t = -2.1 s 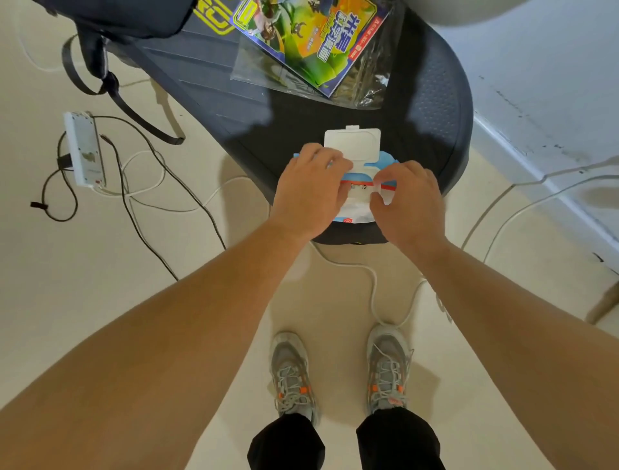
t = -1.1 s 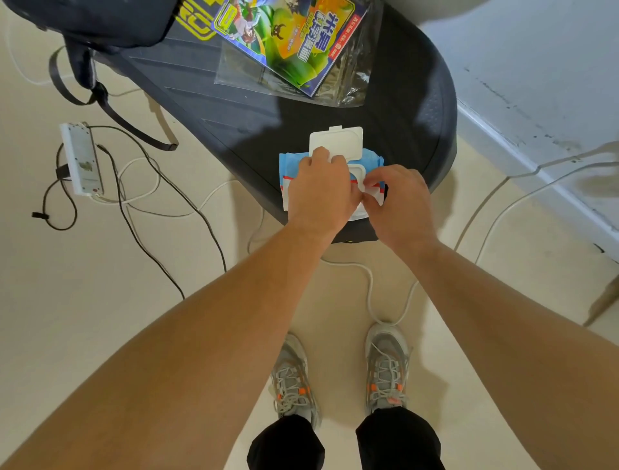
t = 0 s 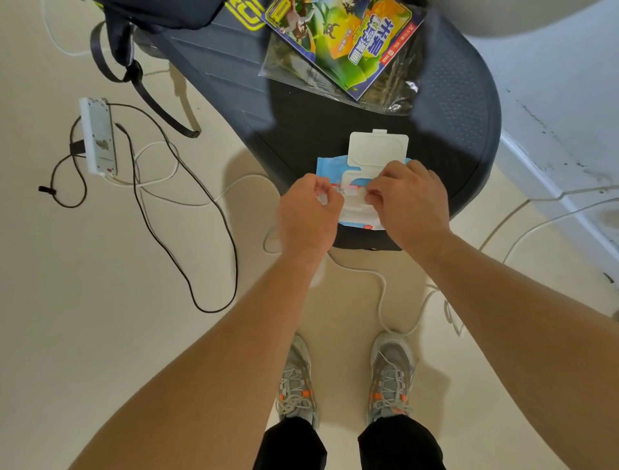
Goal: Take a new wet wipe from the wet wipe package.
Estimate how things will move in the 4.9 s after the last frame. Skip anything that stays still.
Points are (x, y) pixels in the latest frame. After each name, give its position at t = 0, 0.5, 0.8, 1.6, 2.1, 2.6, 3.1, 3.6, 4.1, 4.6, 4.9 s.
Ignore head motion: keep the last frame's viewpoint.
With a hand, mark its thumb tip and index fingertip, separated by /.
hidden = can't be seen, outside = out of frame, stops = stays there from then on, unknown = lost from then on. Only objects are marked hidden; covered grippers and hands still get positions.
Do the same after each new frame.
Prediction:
blue and white wet wipe package: (364, 191) (362, 190) (361, 191) (363, 190) (363, 190) (366, 190) (366, 190) (368, 190) (377, 194) (376, 194) (377, 187)
white wet wipe: (352, 199) (352, 198) (353, 199) (358, 195) (360, 194) (365, 192) (366, 192) (374, 190) (389, 188) (390, 193) (404, 190)
left hand: (331, 181)/(323, 182) (332, 180)/(323, 179) (330, 182)/(324, 181) (332, 174)/(325, 184) (337, 177)/(329, 184) (337, 178)/(330, 186) (339, 180)/(332, 185) (358, 192)/(352, 170) (377, 189)/(373, 182) (370, 185)/(363, 190) (356, 186)/(354, 195)
right hand: (366, 189)/(371, 176) (372, 208)/(378, 179) (373, 207)/(377, 183) (377, 195)/(383, 179) (379, 189)/(381, 183) (389, 188)/(386, 181) (390, 183)/(391, 181) (389, 177)/(389, 178) (403, 176)/(397, 180) (409, 179)/(407, 179) (451, 173)/(446, 180)

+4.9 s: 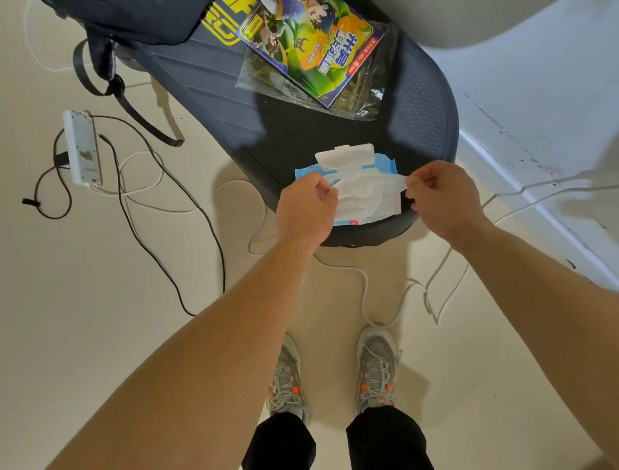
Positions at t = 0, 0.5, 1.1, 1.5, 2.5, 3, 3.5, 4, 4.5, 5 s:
blue and white wet wipe package: (348, 186) (358, 187) (368, 187) (363, 193) (352, 171) (356, 168) stops
white wet wipe: (372, 188) (379, 189) (401, 196) (395, 201) (389, 158) (401, 163) (424, 163) (388, 216) (459, 223) (374, 184)
left hand: (329, 186)/(328, 194) (367, 191)/(356, 195) (368, 193)/(354, 189) (368, 203)/(360, 189) (336, 174)/(321, 173) (362, 173)/(343, 162) (308, 202)/(302, 203) (249, 211)/(233, 214) (323, 221)/(303, 227) (363, 172)/(357, 160)
right hand: (412, 171)/(409, 177) (401, 164)/(400, 167) (439, 169)/(434, 164) (407, 185)/(407, 183) (434, 128)/(423, 121) (448, 130)/(437, 129) (616, 95)/(599, 91) (573, 200)/(555, 183) (465, 214)/(434, 203) (386, 173)/(383, 165)

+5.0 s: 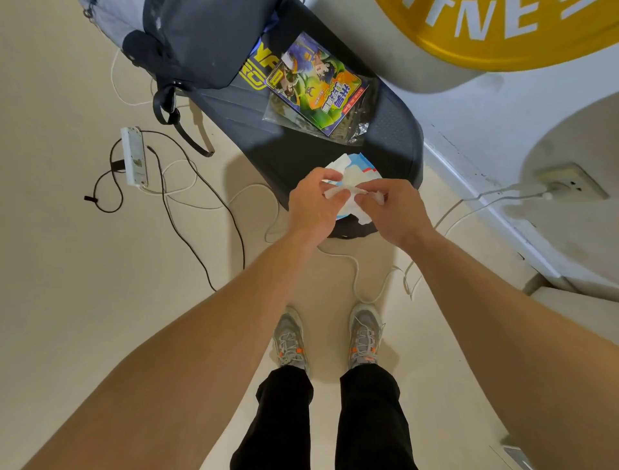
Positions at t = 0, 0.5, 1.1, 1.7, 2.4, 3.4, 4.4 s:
blue and white wet wipe package: (350, 176) (350, 176) (350, 176) (350, 176) (350, 176) (335, 191) (324, 190)
white wet wipe: (352, 195) (350, 189) (358, 180) (355, 195) (361, 182) (333, 204) (318, 204)
left hand: (345, 188)/(342, 180) (330, 187)/(339, 183) (340, 192)/(342, 185) (325, 202)/(325, 191) (344, 199)/(351, 171) (318, 199)/(324, 196) (303, 196)/(308, 195)
right hand: (358, 189)/(358, 183) (362, 173)/(359, 170) (373, 170)/(371, 165) (387, 182)/(388, 180) (376, 176)/(377, 169) (338, 200)/(336, 191) (324, 195)/(328, 195)

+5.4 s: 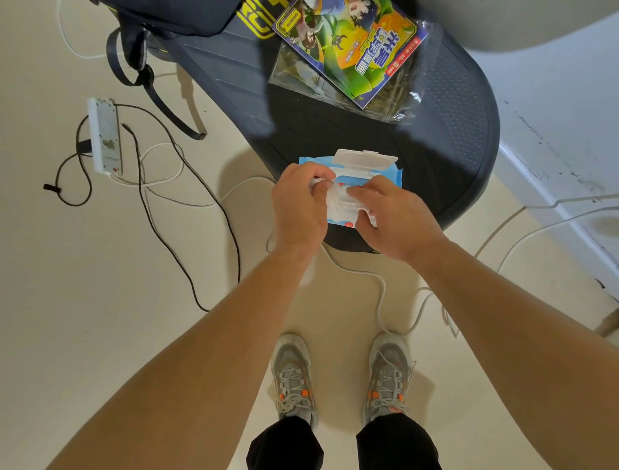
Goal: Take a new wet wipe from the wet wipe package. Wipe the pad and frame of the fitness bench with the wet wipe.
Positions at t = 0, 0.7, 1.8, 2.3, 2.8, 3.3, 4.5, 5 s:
blue and white wet wipe package: (351, 188) (347, 185) (339, 189) (346, 191) (378, 167) (378, 167) (378, 167) hidden
white wet wipe: (339, 202) (339, 209) (322, 222) (301, 234) (333, 225) hidden hidden hidden
left hand: (323, 176)/(325, 172) (328, 193)/(325, 174) (309, 210)/(317, 199) (282, 217)/(293, 211) (313, 215)/(323, 199) unknown
right hand: (356, 213)/(352, 189) (342, 189)/(361, 170) (355, 197)/(348, 171) (342, 243)/(348, 200) (331, 246)/(328, 193) unknown

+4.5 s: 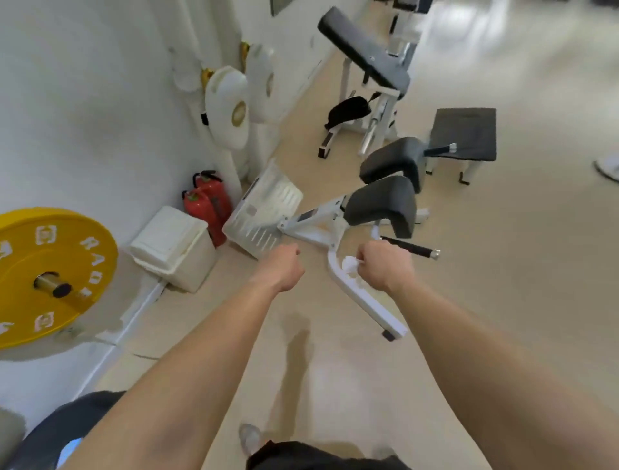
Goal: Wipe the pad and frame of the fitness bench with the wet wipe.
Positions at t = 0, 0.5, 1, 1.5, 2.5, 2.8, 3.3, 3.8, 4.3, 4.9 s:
white wet wipe: (350, 266) (535, 212) (584, 123) (566, 68) (448, 0) (421, 2) (393, 12) (361, 23) (349, 34) (336, 23)
left hand: (297, 264)/(299, 252) (497, 212)/(490, 201) (544, 125)/(532, 120) (532, 65)/(520, 65) (432, 7)/(425, 10) (411, 5)/(405, 8) (394, 15)/(388, 18) (364, 29)/(361, 28) (352, 41)/(351, 40) (350, 43)/(348, 42)
right hand: (367, 260)/(362, 261) (562, 211)/(546, 213) (605, 118)/(593, 122) (580, 63)/(572, 67) outside outside/(423, 1) (392, 7)/(390, 12) (361, 19)/(357, 19) (359, 39)/(349, 37) (344, 29)/(333, 24)

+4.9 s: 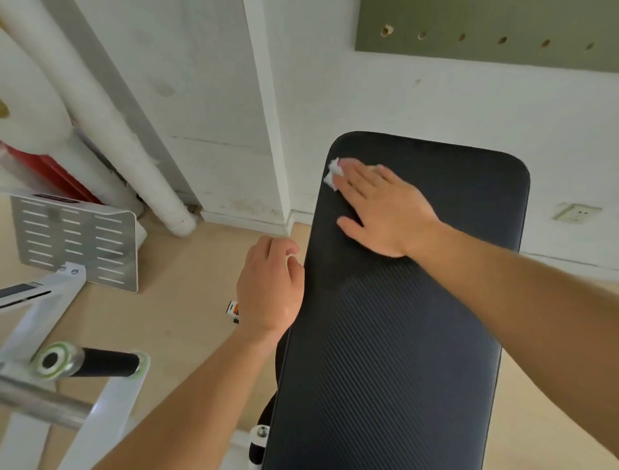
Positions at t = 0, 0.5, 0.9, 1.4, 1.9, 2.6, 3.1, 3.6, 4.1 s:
white wet wipe: (335, 173) (328, 187) (337, 264) (377, 266) (408, 278) (467, 285) (469, 285) (473, 290) (485, 282)
left hand: (287, 261)/(292, 253) (277, 266)/(282, 260) (303, 276)/(305, 272) (320, 254)/(321, 252) (355, 249)/(356, 245) (449, 270)/(445, 267) (473, 293)/(458, 275) (443, 275)/(442, 268) (475, 280)/(484, 277)
right hand: (339, 217)/(339, 169) (340, 227)/(334, 183) (351, 313)/(343, 260) (388, 324)/(382, 267) (413, 342)/(410, 280) (494, 285)/(491, 272) (505, 283)/(497, 286) (509, 293)/(501, 293) (484, 288)/(479, 264)

